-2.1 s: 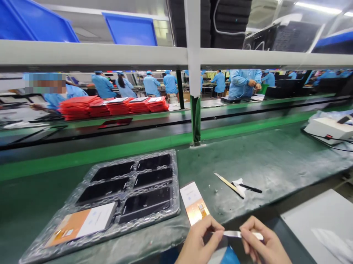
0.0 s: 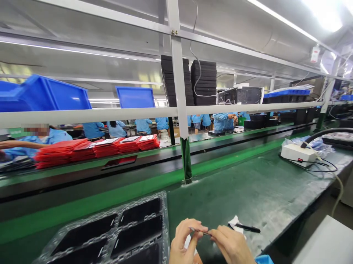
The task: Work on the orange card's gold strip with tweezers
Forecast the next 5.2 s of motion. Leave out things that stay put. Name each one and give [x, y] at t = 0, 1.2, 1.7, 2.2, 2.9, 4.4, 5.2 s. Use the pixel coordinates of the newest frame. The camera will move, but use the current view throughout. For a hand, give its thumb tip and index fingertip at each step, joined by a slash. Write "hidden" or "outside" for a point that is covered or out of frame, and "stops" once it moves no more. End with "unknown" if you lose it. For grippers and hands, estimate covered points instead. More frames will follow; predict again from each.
metal tweezers: [199, 232] hidden hidden outside outside outside outside
orange and white card-like screen panel with gold strip: [192, 252] [192, 252] [192, 252] [192, 252] [197, 258] [200, 257] [200, 259]
yellowish pointed blade tool: [216, 237] [231, 233] [239, 230] stops
right hand: [214, 235]/[208, 237] [231, 231]/[223, 229] [220, 238]/[216, 242] outside outside outside outside

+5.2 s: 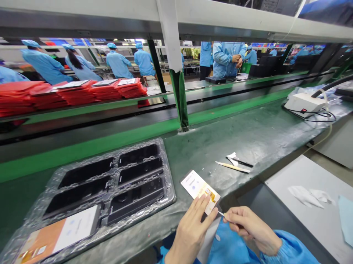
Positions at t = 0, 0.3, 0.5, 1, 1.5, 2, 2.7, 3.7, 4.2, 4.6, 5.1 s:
metal tweezers: [227, 218] [229, 217] [227, 214] [227, 215] [225, 214] [225, 215] [215, 223] [212, 224] [212, 233] [211, 232] [211, 228]
orange and white card-like screen panel with gold strip: [200, 191] [200, 190] [200, 190] [200, 190] [200, 190] [200, 191] [195, 192] [192, 194] stops
left hand: [204, 217]/[217, 209] [204, 218]/[215, 208] [205, 216]/[214, 203] [206, 215]/[213, 205] [205, 216]/[213, 202] [207, 215]/[207, 195] [197, 215]/[201, 195] [209, 217]/[213, 221] [206, 221]/[212, 221] [207, 221]/[212, 223] [209, 220]/[212, 223]
right hand: [221, 214]/[225, 222] [222, 215]/[229, 224] [225, 214]/[229, 226] [221, 207]/[227, 220] [222, 213]/[230, 222] [221, 210]/[226, 220] [214, 218]/[214, 229] [215, 227]/[217, 237] [213, 229]/[213, 247] [214, 232]/[211, 247] [212, 231]/[213, 241]

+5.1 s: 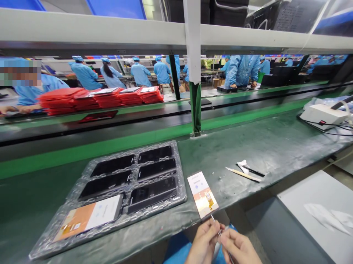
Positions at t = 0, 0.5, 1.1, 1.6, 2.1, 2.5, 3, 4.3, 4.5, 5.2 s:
metal tweezers: [220, 232] [220, 230] [221, 233] [223, 237] [224, 238] [224, 236] [240, 230] [213, 174] [213, 174] [202, 183]
yellowish pointed blade tool: [243, 175] [243, 175] [243, 175] [243, 175] [243, 175] [243, 175] [243, 175] [230, 179] [226, 178] [234, 176]
left hand: [218, 222]/[220, 228] [217, 222]/[219, 229] [218, 223]/[220, 229] [219, 222]/[221, 229] [219, 222]/[222, 227] [219, 222]/[224, 225] [229, 224]/[233, 232] [216, 175]/[217, 175] [217, 176]/[219, 177] [206, 182]/[209, 181]
right hand: [221, 235]/[221, 247] [221, 233]/[218, 246] [223, 234]/[222, 247] [225, 232]/[224, 248] [225, 231]/[223, 247] [225, 230]/[219, 245] [252, 217]/[250, 231] [227, 179]/[221, 180] [225, 178]/[219, 177] [228, 172]/[227, 172]

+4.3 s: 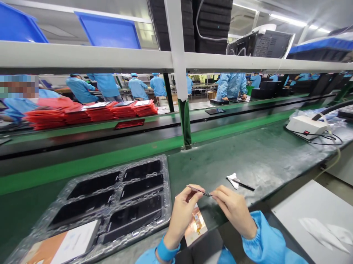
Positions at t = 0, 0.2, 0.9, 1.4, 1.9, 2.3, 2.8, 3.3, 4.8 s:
metal tweezers: [200, 191] [199, 192] [185, 203] [198, 238] [225, 246] [227, 247] [225, 244] [219, 249] [217, 248]
orange and white card-like screen panel with gold strip: [192, 221] [192, 221] [192, 221] [192, 221] [191, 214] [198, 213] [198, 213] [195, 214] [195, 217]
yellowish pointed blade tool: [217, 197] [213, 195] [223, 191] [225, 186] stops
left hand: [202, 193]/[204, 193] [203, 194]/[205, 195] [189, 203]/[193, 201] [190, 263]/[198, 260] [189, 247]/[197, 230] [205, 243]/[210, 229] [204, 243]/[210, 229] [200, 245]/[206, 233] [196, 247]/[209, 237]
right hand: [214, 196]/[209, 197] [212, 196]/[207, 195] [217, 187]/[216, 187] [214, 226]/[209, 235] [224, 245]/[222, 251] [227, 251]/[221, 247] [228, 247]/[221, 246] [217, 247]/[219, 263] [213, 248]/outside

